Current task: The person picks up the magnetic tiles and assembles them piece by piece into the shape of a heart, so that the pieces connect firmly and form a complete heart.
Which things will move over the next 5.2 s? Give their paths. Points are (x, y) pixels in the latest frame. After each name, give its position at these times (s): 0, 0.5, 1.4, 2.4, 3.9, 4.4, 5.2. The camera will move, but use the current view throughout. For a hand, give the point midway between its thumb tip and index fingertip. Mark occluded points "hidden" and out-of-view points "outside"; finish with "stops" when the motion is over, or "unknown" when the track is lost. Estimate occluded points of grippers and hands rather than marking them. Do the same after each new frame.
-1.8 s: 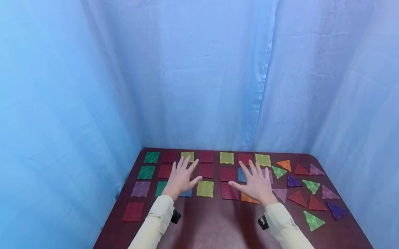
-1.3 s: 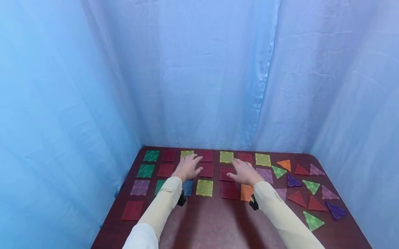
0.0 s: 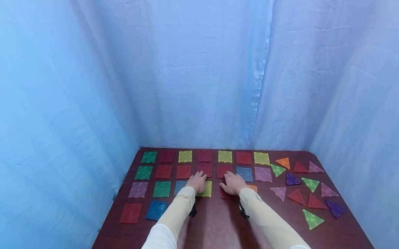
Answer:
red square tile: (184, 172) (184, 172) (184, 172) (184, 172) (185, 172) (185, 171) (191, 165)
left hand: (210, 178) (211, 179) (209, 182) (210, 182) (192, 170) (192, 171) (197, 162)

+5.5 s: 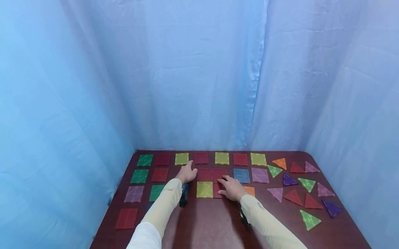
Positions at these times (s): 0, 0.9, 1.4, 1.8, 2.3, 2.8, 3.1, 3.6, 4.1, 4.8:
light blue square tile: (242, 176) (242, 176) (242, 176) (240, 174) (238, 174) (234, 168) (231, 168) stops
left hand: (198, 164) (200, 164) (199, 165) (200, 164) (199, 165) (198, 165) (199, 165) (198, 166) (188, 168) (184, 191)

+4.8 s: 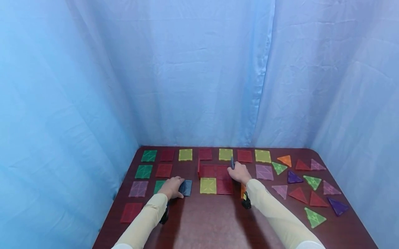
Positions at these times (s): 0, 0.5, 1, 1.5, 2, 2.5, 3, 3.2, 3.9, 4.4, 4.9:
light blue square tile: (184, 187) (186, 188) (184, 177) (199, 139) (211, 150) (209, 160) stops
left hand: (187, 187) (190, 189) (187, 177) (202, 138) (213, 148) (212, 157) (206, 154) (204, 158) (204, 162) stops
right hand: (234, 168) (233, 168) (233, 168) (234, 168) (234, 169) (233, 171) (234, 172) (235, 171) (234, 172) (235, 174) (245, 176)

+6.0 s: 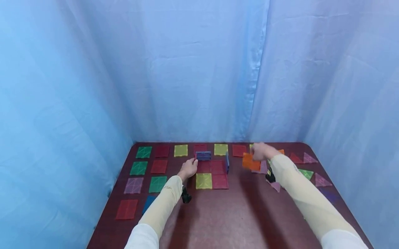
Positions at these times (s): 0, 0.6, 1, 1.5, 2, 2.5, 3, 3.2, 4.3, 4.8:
red square tile: (204, 167) (204, 167) (204, 167) (204, 167) (206, 168) (215, 171) (213, 171) stops
red square tile: (219, 167) (219, 167) (219, 167) (219, 167) (221, 168) (231, 172) (228, 172) stops
yellow square tile: (204, 181) (204, 181) (204, 181) (204, 181) (206, 183) (215, 186) stops
red square tile: (220, 181) (220, 181) (220, 181) (220, 181) (222, 183) (232, 187) (230, 187) stops
red square tile: (195, 162) (195, 162) (195, 162) (195, 162) (197, 163) (207, 166) (205, 166) stops
light blue square tile: (228, 163) (228, 163) (228, 163) (228, 167) (230, 164) (240, 168) (238, 167) stops
light blue square tile: (203, 156) (203, 156) (203, 156) (203, 156) (205, 157) (216, 160) (213, 160) stops
orange square tile: (251, 162) (220, 141) (218, 154) (218, 156) (220, 157) (230, 160) (228, 160) stops
green square tile: (158, 184) (158, 184) (158, 184) (158, 184) (158, 184) (158, 184) (158, 184) (158, 184) (166, 184) (195, 183)
left hand: (199, 158) (199, 158) (199, 158) (199, 158) (201, 160) (211, 163) (208, 162) (197, 163) (174, 180) (200, 174)
right hand: (256, 158) (224, 139) (222, 150) (224, 152) (229, 158) (240, 164) (238, 164) stops

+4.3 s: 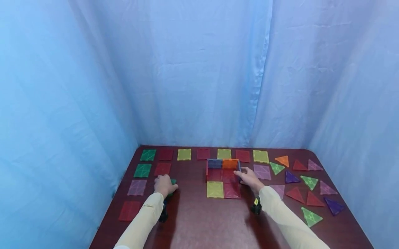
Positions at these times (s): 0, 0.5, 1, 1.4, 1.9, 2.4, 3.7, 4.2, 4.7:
red square tile: (215, 175) (215, 175) (212, 175) (211, 174) (208, 172) stops
red square tile: (231, 175) (231, 175) (227, 175) (226, 175) (223, 173) stops
yellow square tile: (215, 190) (215, 190) (211, 189) (211, 189) (208, 187) stops
red square tile: (232, 190) (232, 190) (228, 190) (228, 190) (224, 187) stops
red square tile: (207, 170) (207, 170) (203, 169) (203, 169) (200, 167) stops
light blue square tile: (240, 171) (240, 171) (237, 171) (235, 170) (232, 168) stops
green square tile: (168, 187) (197, 186) (202, 187) (201, 187) (199, 185) stops
light purple square tile: (262, 172) (262, 172) (262, 172) (262, 172) (262, 172) (262, 172) (258, 171) (238, 181) (234, 183)
left hand: (176, 183) (203, 178) (207, 177) (206, 175) (203, 169) stops
right hand: (240, 169) (239, 169) (237, 169) (236, 169) (234, 167) (234, 167) (258, 173) (241, 178) (235, 177)

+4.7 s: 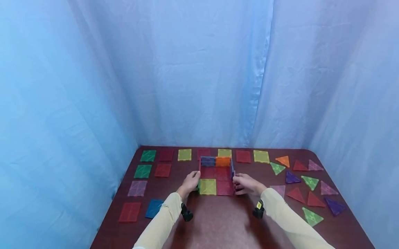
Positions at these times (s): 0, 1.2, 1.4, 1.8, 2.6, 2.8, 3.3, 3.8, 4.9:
deep blue square tile: (155, 208) (155, 208) (155, 208) (155, 208) (159, 209) (158, 209) (187, 179) (215, 181) (212, 189)
left hand: (203, 170) (203, 170) (204, 170) (199, 178) (167, 207) (166, 206) (194, 180) (221, 182) (218, 189)

